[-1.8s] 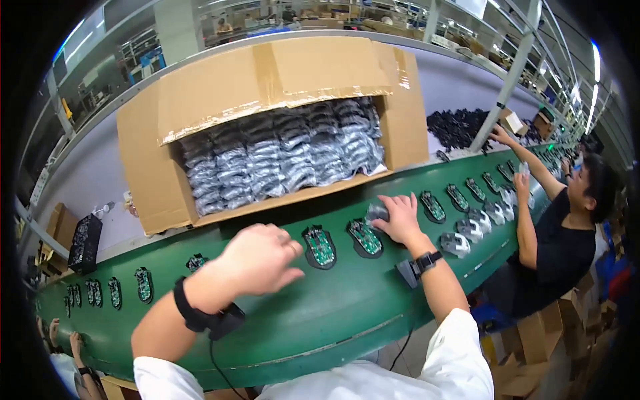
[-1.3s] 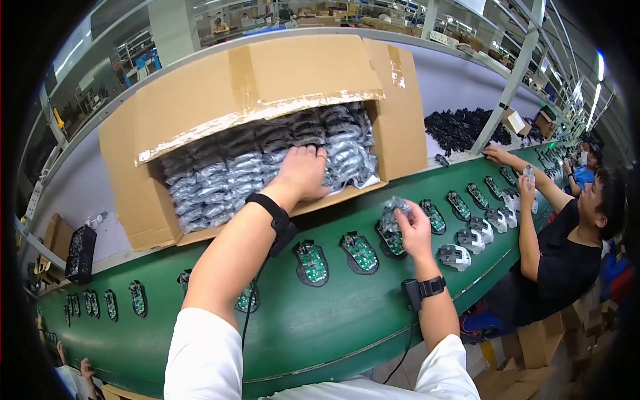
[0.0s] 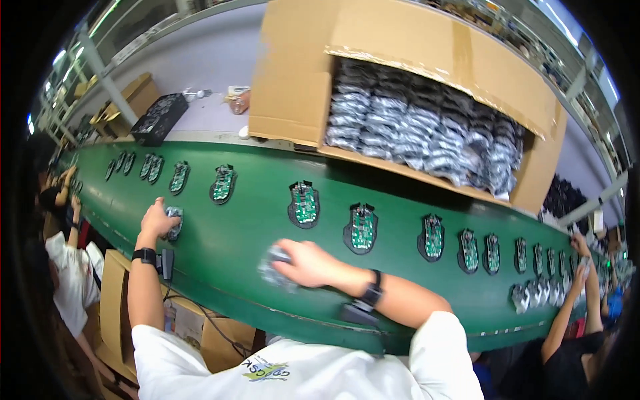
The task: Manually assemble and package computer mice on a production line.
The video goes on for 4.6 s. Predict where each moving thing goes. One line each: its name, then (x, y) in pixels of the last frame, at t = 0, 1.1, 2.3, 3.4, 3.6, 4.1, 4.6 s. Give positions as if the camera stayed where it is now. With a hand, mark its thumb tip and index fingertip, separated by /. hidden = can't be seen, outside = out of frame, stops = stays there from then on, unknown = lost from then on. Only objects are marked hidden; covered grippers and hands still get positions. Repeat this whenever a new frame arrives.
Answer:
clear bag of black parts: (173, 222) (217, 193) hidden hidden hidden hidden hidden
bunch of bagged black parts: hidden (407, 63) (341, 102) (180, 218) stops
left hand: (177, 220)/(160, 195) (417, 79)/(462, 50) (320, 104)/(365, 68) (299, 293)/(315, 260) (309, 325)/(331, 308) (229, 243)/(246, 222) (220, 350)/(235, 330)
right hand: (276, 265)/(275, 247) (281, 278)/(278, 278) (295, 273)/(289, 271) (355, 159)/(366, 133) (391, 326)/(381, 322) outside (426, 328)/(415, 320)

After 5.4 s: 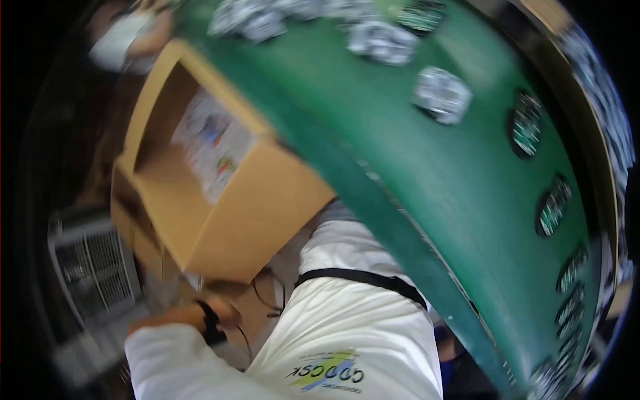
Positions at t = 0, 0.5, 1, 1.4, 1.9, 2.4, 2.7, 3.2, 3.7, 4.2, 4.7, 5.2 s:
bunch of bagged black parts: (255, 15) (255, 15) (255, 15) (255, 15) (255, 15) (255, 15) outside (250, 6) stops
clear bag of black parts: (442, 95) (442, 95) (442, 95) (442, 95) (442, 95) (451, 112) (428, 107) (430, 74) (462, 88) (432, 62) (407, 18) (351, 10)
clear bag of black parts: (382, 43) (382, 43) (382, 43) (382, 43) (382, 43) (419, 54) (337, 27) outside stops
clear bag of black parts: (350, 8) (350, 8) (350, 8) (350, 8) (350, 8) (350, 8) outside outside stops
left hand: (247, 302)/(241, 293) (269, 285)/(269, 273) (289, 296)/(291, 281) (463, 221)/(497, 121) (589, 190)/(583, 227) (417, 99)/(443, 64) (343, 60)/(361, 33) (428, 96)/(428, 47) (427, 93)/(433, 79) (405, 47)/(418, 27) (358, 7)/outside outside
right hand: (480, 390)/(473, 399) outside (490, 214)/(499, 204) unknown

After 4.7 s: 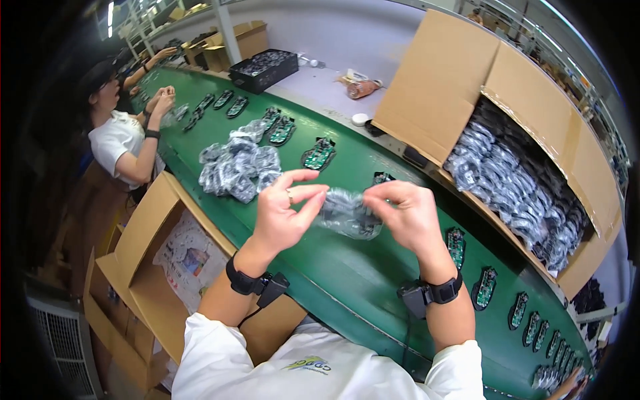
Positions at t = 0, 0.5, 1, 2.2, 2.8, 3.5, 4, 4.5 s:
clear bag of black parts: (348, 213) (313, 191) (341, 236) (371, 283) (370, 272) (361, 237) (351, 244) (358, 225)
clear bag of black parts: (268, 182) (268, 182) (312, 190) (349, 249) (339, 243) (329, 222) (334, 210) (326, 203)
left hand: (319, 197)/(323, 187) (278, 170)/(274, 156) (314, 193)/(318, 172) (420, 170)/(416, 143) (339, 230)/(335, 228) (320, 203)/(321, 203) (317, 203)/(329, 190) (308, 198)/(315, 191)
right hand: (369, 201)/(369, 198) (346, 166)/(347, 162) (349, 208)/(356, 210) (357, 258)/(352, 259) (361, 243)/(362, 236) (362, 210)/(364, 202) (359, 217)/(359, 211) (361, 194)/(361, 190)

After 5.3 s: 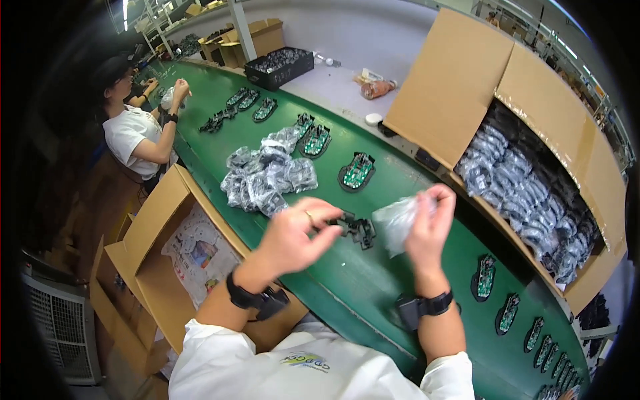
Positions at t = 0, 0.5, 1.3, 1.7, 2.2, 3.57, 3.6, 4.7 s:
clear bag of black parts: (400, 226) (417, 225) (396, 247) (391, 235) (385, 220) (391, 246) (389, 249) (402, 229)
clear bag of black parts: (301, 174) (308, 177) (358, 218) (349, 201) (390, 204) hidden hidden hidden
clear bag of black parts: hidden hidden hidden hidden (283, 163) (353, 185) (355, 186) (393, 181)
left hand: (336, 241)/(339, 222) (322, 201)/(314, 177) (341, 201)/(345, 197) (323, 179)/(324, 173) (295, 186)/(293, 176) (330, 184)/(329, 167) (330, 183)/(330, 166) (327, 173)/(319, 152)
right hand: (420, 195)/(423, 193) (436, 194)/(435, 194) (380, 221)/(378, 209) (375, 183)/(374, 177) (406, 181)/(408, 188) (383, 212)/(384, 205) (383, 212)/(385, 205) (423, 176)/(431, 177)

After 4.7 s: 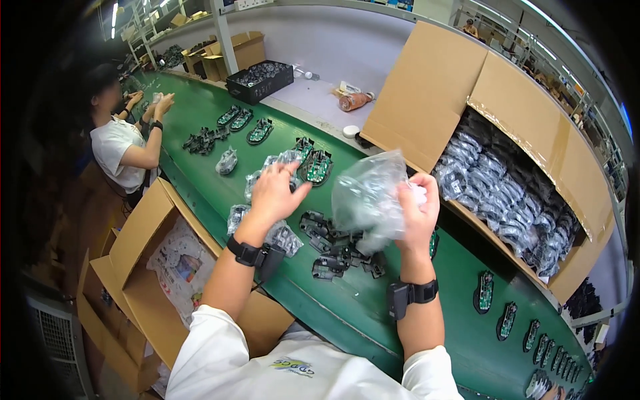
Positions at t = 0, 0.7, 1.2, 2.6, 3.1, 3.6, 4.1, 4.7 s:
clear bag of black parts: (378, 235) (380, 251) (383, 253) (387, 250) (363, 257) (375, 266) (381, 257) (379, 249)
clear bag of black parts: (272, 175) (346, 214) (349, 216) hidden hidden hidden hidden hidden
clear bag of black parts: hidden hidden hidden (347, 194) (333, 216) (333, 227) (339, 225) (350, 204)
left hand: (306, 187)/(298, 167) (332, 206)/(347, 201) (336, 202)/(341, 197) (335, 193)/(344, 192) (325, 228)/(338, 199) (316, 204)/(320, 194) (312, 213)/(312, 210) (324, 215)/(323, 212)
right hand: (395, 184)/(403, 184) (376, 214)/(375, 204) (383, 213)/(381, 206) (367, 205)/(376, 178) (345, 221)/(348, 207) (353, 231)/(358, 221) (363, 223)/(365, 216) (375, 210)/(377, 204)

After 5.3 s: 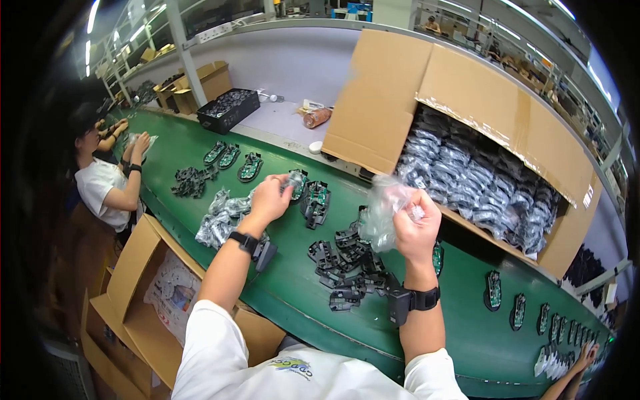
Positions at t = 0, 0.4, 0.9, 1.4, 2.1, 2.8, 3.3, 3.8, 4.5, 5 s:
clear bag of black parts: (382, 222) (352, 272) (345, 267) (350, 265) (344, 279) (338, 289) (352, 283) (356, 274) (355, 242) (361, 269)
clear bag of black parts: (293, 182) (311, 232) (317, 222) (310, 245) hidden hidden hidden hidden hidden hidden
clear bag of black parts: hidden hidden hidden hidden (295, 245) (312, 235) (312, 248) (304, 243) (340, 205) hidden
clear bag of black parts: (265, 184) (265, 184) (265, 184) (265, 184) (265, 184) (265, 184) (265, 184) (265, 184) (265, 184) (315, 196)
left hand: (289, 192)/(289, 179) (311, 241)/(310, 207) (296, 217)/(304, 209) (287, 230)/(297, 207) (296, 245)/(298, 224) (286, 220)/(292, 203) (290, 224)/(305, 213) (290, 212)/(299, 198) (284, 186)/(287, 178) (307, 204)/(306, 202)
right hand: (395, 207)/(402, 209) (327, 239)/(335, 221) (335, 241)/(335, 219) (334, 243)/(336, 238) (340, 248)/(342, 213) (324, 268)/(330, 214) (339, 240)/(332, 227) (332, 232)/(327, 219) (364, 206)/(376, 214) (348, 236)/(355, 207)

